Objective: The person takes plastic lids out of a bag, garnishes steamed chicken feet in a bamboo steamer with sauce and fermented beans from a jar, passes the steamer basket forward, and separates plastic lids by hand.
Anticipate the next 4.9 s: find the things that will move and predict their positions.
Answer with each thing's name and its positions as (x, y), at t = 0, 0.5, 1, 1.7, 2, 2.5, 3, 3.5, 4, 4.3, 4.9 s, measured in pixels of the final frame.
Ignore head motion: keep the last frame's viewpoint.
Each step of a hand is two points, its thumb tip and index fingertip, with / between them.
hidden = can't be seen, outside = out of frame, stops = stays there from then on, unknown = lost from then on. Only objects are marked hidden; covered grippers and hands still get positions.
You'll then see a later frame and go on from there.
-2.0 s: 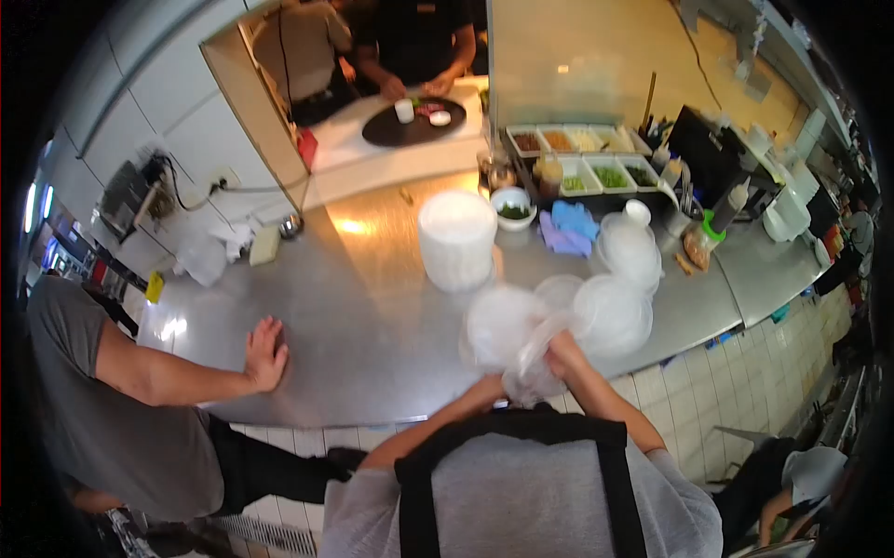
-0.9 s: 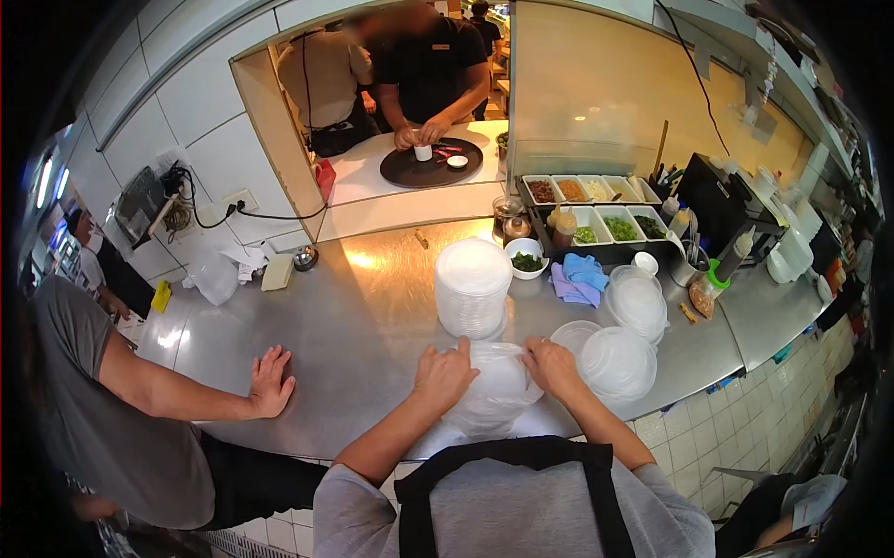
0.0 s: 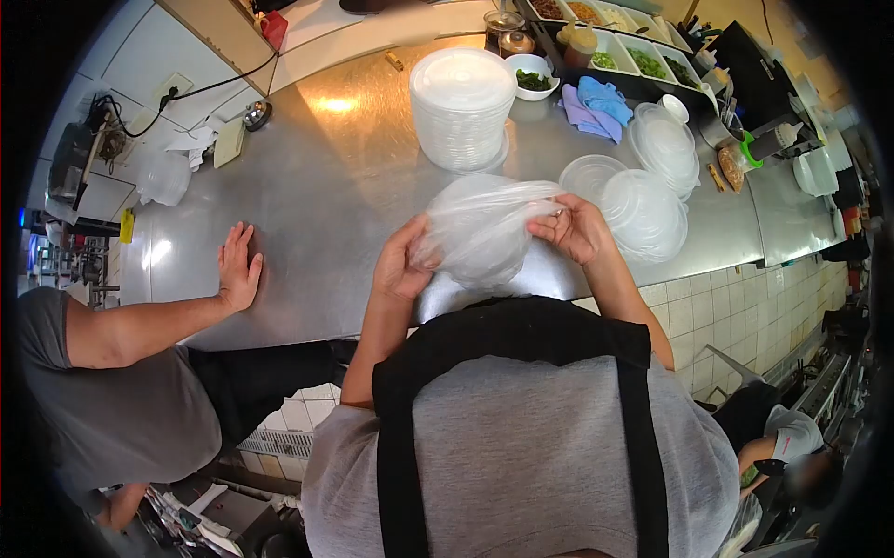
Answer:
clear plastic bag of lids: (479, 230) (484, 230) (505, 225) (489, 214) (489, 214) (489, 214) (489, 214) (486, 203) (490, 251) (494, 243) (474, 233)
stack of translucent plastic lids: (644, 215) (644, 215) (644, 215) (648, 217) (632, 212) (620, 244) (636, 241) (626, 190) (508, 215) (509, 215) (481, 224)
left hand: (414, 224)/(429, 225) (397, 207)/(418, 208) (472, 218)/(484, 188) (615, 201)/(576, 159) (628, 212)/(587, 164) (629, 249)/(600, 210) (626, 275)/(595, 199) (528, 252)/(522, 218) (514, 293)/(512, 279) (444, 223)/(437, 213) (453, 168)/(450, 153)
right hand: (555, 194)/(540, 197) (536, 201)/(535, 207) (549, 180)/(554, 157) (695, 228)/(697, 229) (677, 208)/(674, 212) (647, 231)/(638, 211) (656, 273)/(665, 202) (671, 198)/(652, 145) (517, 192)/(497, 160) (525, 200)/(505, 161) (492, 209)/(481, 170)

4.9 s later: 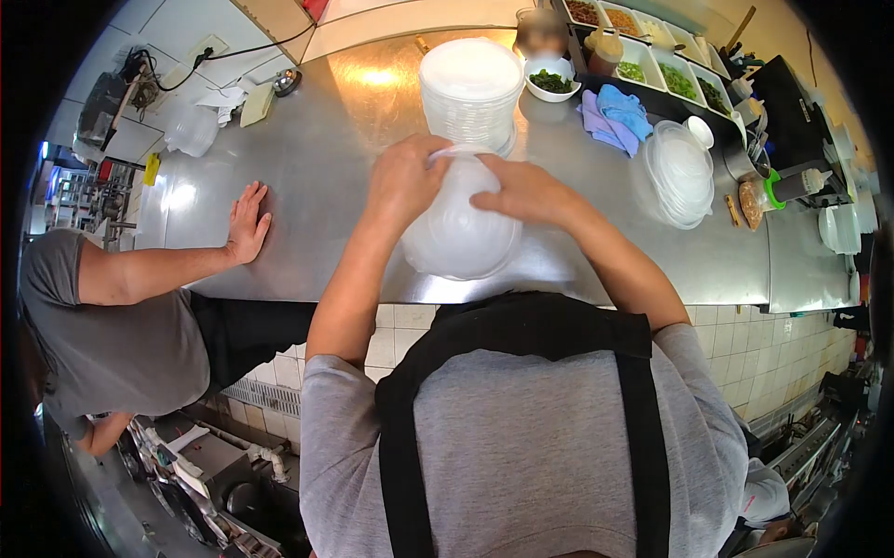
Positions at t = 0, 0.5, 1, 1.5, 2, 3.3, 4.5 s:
clear plastic bag of lids: (461, 223) (443, 190) (446, 184) (558, 169) (634, 149) stops
stack of translucent plastic lids: (464, 216) (445, 176) hidden hidden hidden hidden hidden
stack of translucent plastic lids: (679, 173) (679, 173) (679, 173) (679, 173) (679, 173) (648, 246) (649, 240)
left hand: (445, 159)/(445, 144) (460, 229)/(443, 194) (376, 196)/(373, 180) (474, 190)/(475, 177) (623, 194)/(620, 157) (649, 260)/(633, 204) (650, 248)/(665, 205)
right hand: (477, 203)/(477, 164) (473, 156)/(483, 144) (514, 210)/(500, 173) (621, 183)/(618, 169) (726, 152)/(722, 170) (680, 249)/(678, 217) (672, 254)/(687, 207)

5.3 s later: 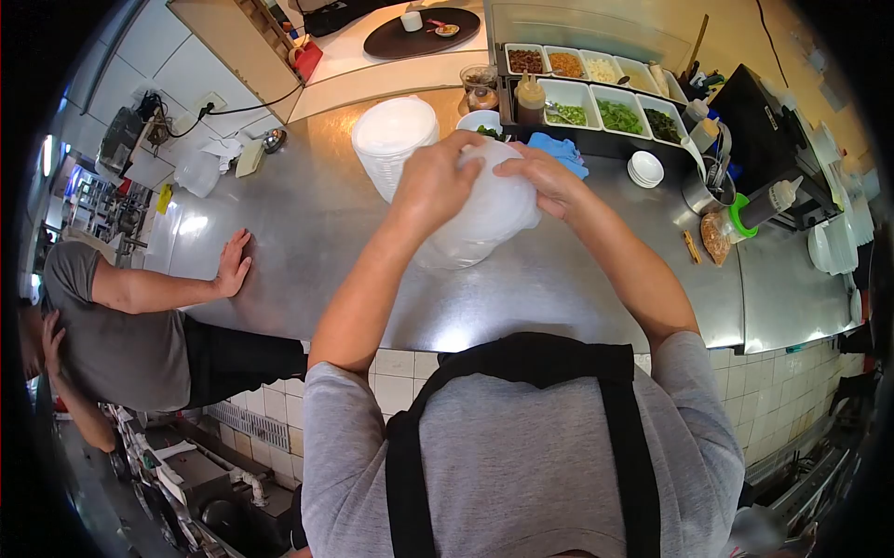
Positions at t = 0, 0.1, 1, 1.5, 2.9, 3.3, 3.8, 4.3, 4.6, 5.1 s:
clear plastic bag of lids: (478, 206) (485, 206) (510, 169) (584, 184) (661, 203) stops
tall stack of white plastic lids: (394, 142) (394, 142) (394, 142) (394, 142) (403, 152) (404, 153) (397, 156) (400, 161) (400, 161) (414, 166)
short stack of white plastic lids: hidden hidden hidden hidden hidden hidden hidden (468, 219) (506, 259) (514, 257)
left hand: (478, 163)/(475, 144) (487, 187)/(488, 146) (346, 123)/(351, 104) (524, 92)/(538, 86) (370, 127)/(369, 126) (365, 127)/(362, 115) (357, 132)/(357, 123) (431, 241)/(423, 203) (415, 236)/(405, 212) (390, 162)/(391, 152)
right hand: (494, 170)/(483, 153) (497, 169)/(486, 154) (576, 159)/(576, 148) (650, 176)/(645, 164) (471, 173)/(483, 143) (422, 137)/(435, 131) (409, 145)/(428, 134) (495, 234)/(508, 216) (535, 267)/(547, 259) (549, 262)/(558, 258)

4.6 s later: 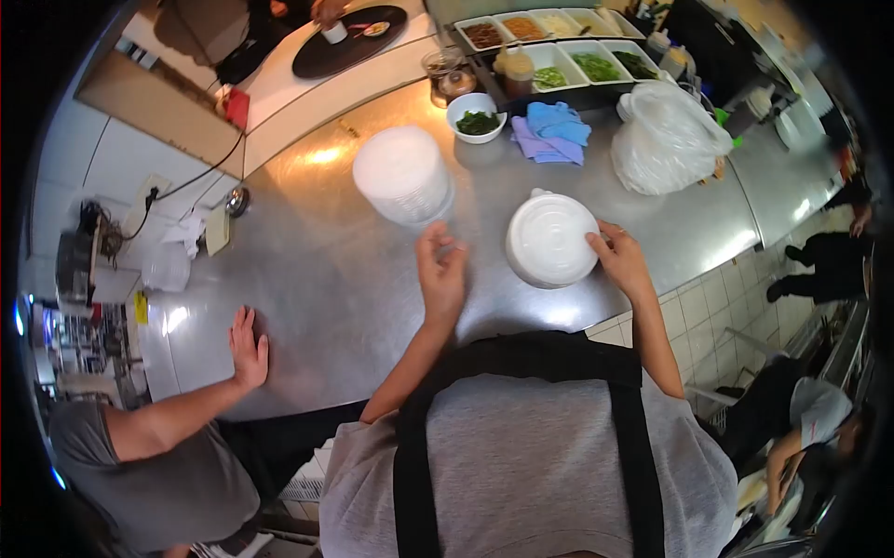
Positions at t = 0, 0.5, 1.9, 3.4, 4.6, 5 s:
tall stack of white plastic lids: (404, 174) (420, 173) (457, 174) stops
short stack of white plastic lids: (552, 239) (554, 233) (538, 233) (549, 224) (583, 204) (583, 204)
bamboo steamer of chicken feet on a plate: hidden hidden (728, 240) (418, 321) (470, 285) (469, 286)
orange squeeze bottle with yellow cap: (680, 66) (680, 66) (680, 66) (680, 66) (742, 21) (539, 233)
left hand: (459, 247)/(437, 225) (394, 178)/(384, 167) (437, 258)/(439, 249) (376, 347)/(380, 333) (453, 341)/(466, 345) (396, 347)/(404, 345)
right hand: (591, 237)/(592, 225) (596, 228)/(598, 221) (731, 278)/(727, 273) (554, 279)/(533, 246) (742, 12)/(733, 2) (558, 243)/(533, 205)

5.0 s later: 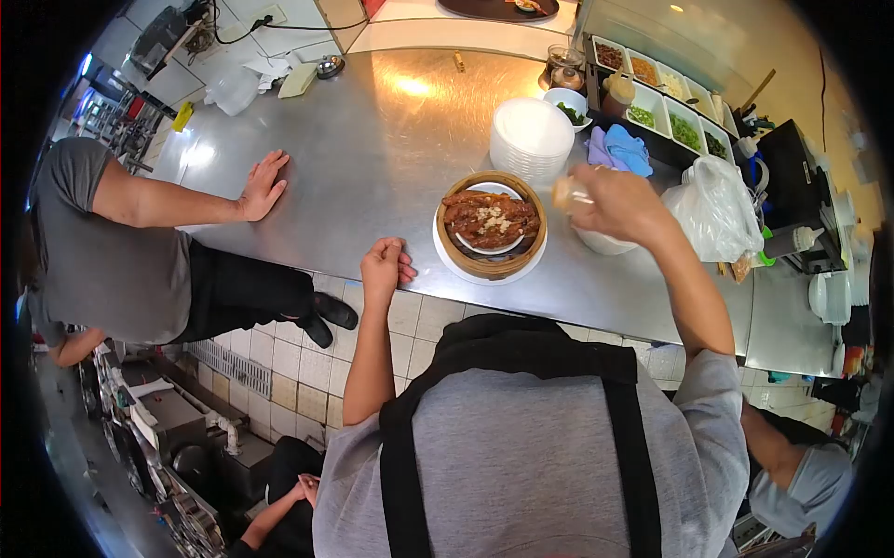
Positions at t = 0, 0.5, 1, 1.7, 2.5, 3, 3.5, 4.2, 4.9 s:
bamboo steamer of chicken feet on a plate: (490, 226) (490, 226) (490, 226) (490, 226) (490, 226) (490, 226) (490, 223) (442, 192) (442, 190)
orange squeeze bottle with yellow cap: (576, 197) (580, 195) (645, 184) (757, 159) (749, 165) stops
brown sauce squeeze bottle: (616, 96) (616, 96) (616, 96) (616, 96) (620, 87) (574, 199) (579, 200) (621, 101) (621, 101)
small glass jar of fermented beans: (564, 63) (564, 63) (564, 63) (564, 63) (564, 63) (564, 63) (564, 63) (564, 63) (480, 85)
clear round jar lid: hidden hidden hidden (564, 55) (564, 55) (564, 55) (564, 55) (564, 55) (479, 74)
left hand: (397, 242)/(405, 246) (402, 245)/(407, 246) (386, 235)/(387, 233) (381, 234)/(384, 236) (386, 234)/(387, 233) (394, 235)/(397, 234) (435, 219)/(439, 225) (392, 198)/(398, 199) (363, 138)/(366, 143)
right hand: (585, 217)/(581, 178) (549, 216)/(545, 200) (638, 182)/(620, 143) (748, 152)/(764, 153) (602, 86)/(622, 81) (564, 209)/(553, 193) (562, 217)/(561, 171) (620, 56)/(633, 45) (485, 71)/(484, 66)

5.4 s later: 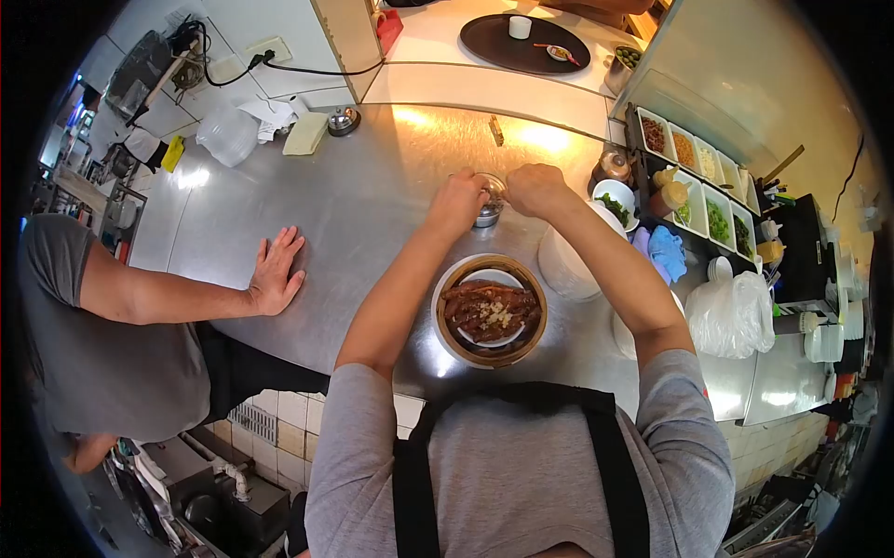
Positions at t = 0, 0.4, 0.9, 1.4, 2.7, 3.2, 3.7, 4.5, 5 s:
clear round jar lid: (483, 188) (443, 167) (444, 187) (435, 189) (412, 210) (414, 219) (413, 216) (486, 189) (490, 189)
small clear plastic spoon: (503, 188) (491, 193) (492, 193) (490, 196) (502, 197) (505, 315) (520, 297) (509, 186) (509, 192)
left hand: (485, 197)/(483, 186) (431, 164)/(437, 163) (430, 187)/(438, 185) (420, 190)/(427, 187) (396, 216)/(404, 210) (400, 224)/(408, 219) (396, 220)/(407, 216) (481, 187)/(476, 181) (490, 194)/(484, 188)
right hand: (509, 196)/(518, 192) (499, 193)/(499, 190) (500, 195)/(496, 192) (500, 199)/(494, 193) (530, 196)/(522, 188) (541, 332)/(527, 319) (562, 303)/(552, 291) (518, 176)/(519, 172) (613, 259)/(610, 254)

